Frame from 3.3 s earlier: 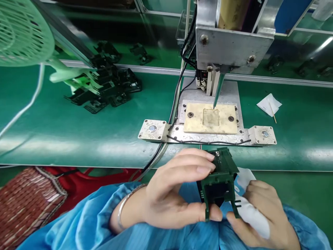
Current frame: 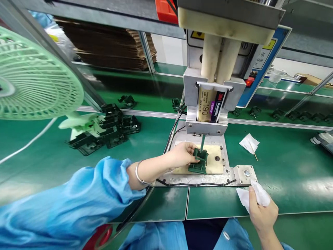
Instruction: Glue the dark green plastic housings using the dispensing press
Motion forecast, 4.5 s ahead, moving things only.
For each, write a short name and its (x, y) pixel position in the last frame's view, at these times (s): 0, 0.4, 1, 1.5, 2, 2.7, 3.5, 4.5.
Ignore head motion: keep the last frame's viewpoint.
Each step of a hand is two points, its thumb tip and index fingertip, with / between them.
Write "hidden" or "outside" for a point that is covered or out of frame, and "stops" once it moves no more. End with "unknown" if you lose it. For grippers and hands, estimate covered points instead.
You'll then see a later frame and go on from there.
white wiping cloth: (255, 195) (255, 195) (254, 180) stops
left hand: (202, 163)/(199, 155) (200, 155)/(201, 149) (152, 163)/(150, 160) (149, 163)/(150, 162) stops
right hand: (250, 188)/(250, 186) (250, 188)/(250, 185) (247, 167)/(249, 167) (248, 168)/(252, 167) stops

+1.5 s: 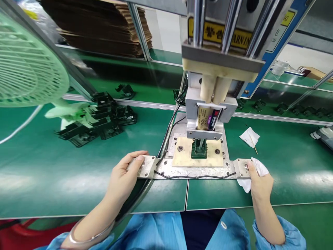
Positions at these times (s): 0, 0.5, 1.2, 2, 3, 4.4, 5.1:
dark green plastic housing: (199, 149) (199, 149) (199, 149) (199, 149) (199, 149) (200, 149) (185, 185)
white wiping cloth: (254, 172) (255, 172) (255, 172) (255, 172) (255, 172) (255, 173) (264, 181)
left hand: (146, 156)/(147, 155) (146, 156)/(147, 156) (145, 157)/(147, 156) (145, 157)/(147, 156) (146, 157)/(147, 156) (204, 153)/(200, 141) (186, 202)/(180, 172)
right hand: (248, 162)/(251, 161) (248, 162)/(250, 161) (248, 162)/(251, 161) (248, 162)/(251, 161) (248, 162)/(251, 161) (248, 161)/(250, 161) (254, 173)/(259, 171)

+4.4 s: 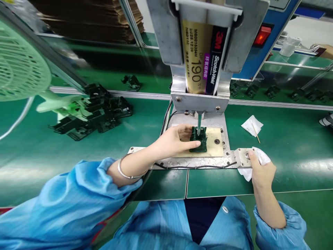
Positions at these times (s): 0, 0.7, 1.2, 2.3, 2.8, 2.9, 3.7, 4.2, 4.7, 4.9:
dark green plastic housing: (198, 139) (183, 175) (198, 203) (156, 77) (167, 84) stops
dark green plastic housing: (132, 82) (132, 82) (132, 82) (132, 82) (139, 74) (141, 73) (195, 146) (198, 138) stops
white wiping cloth: (256, 162) (265, 169) (205, 220) hidden hidden hidden (256, 176) stops
left hand: (202, 143)/(198, 131) (182, 192)/(176, 163) (188, 229)/(182, 196) (159, 77)/(154, 71) (146, 72)/(141, 69) (149, 71)/(144, 69) (200, 145)/(197, 138) (199, 139)/(193, 112) (209, 111)/(206, 127) (211, 110)/(207, 126)
right hand: (249, 151)/(251, 150) (255, 162)/(260, 159) (193, 225)/(194, 226) unknown

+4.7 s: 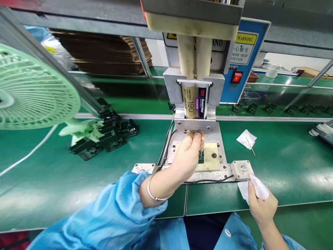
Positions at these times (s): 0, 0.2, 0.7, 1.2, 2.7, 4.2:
white wiping cloth: (254, 188) (255, 188) (259, 191) (254, 174) stops
left hand: (202, 130)/(202, 142) (204, 128)/(202, 141) (188, 141)/(192, 135) (151, 166)/(148, 158) (147, 165)/(147, 161) (146, 166)/(146, 161)
right hand: (251, 182)/(249, 180) (250, 183)/(249, 180) (255, 182)/(256, 182) (244, 163)/(251, 162) stops

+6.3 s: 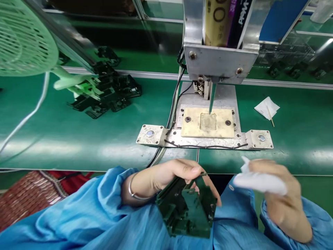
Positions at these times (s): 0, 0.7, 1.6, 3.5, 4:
dark green plastic housing: (188, 207) (197, 231) (204, 182) (167, 56) (167, 56)
dark green plastic housing: (131, 87) (131, 87) (131, 87) (154, 100) (190, 132)
white wiping cloth: (259, 181) (234, 210) (220, 205) hidden (263, 160)
left hand: (204, 172)/(216, 198) (213, 194)/(207, 213) (208, 224)/(193, 166) (169, 109)/(164, 93) (198, 128)/(197, 121)
right hand: (271, 207)/(243, 180) outside/(214, 217) (213, 201)/(212, 215) unknown

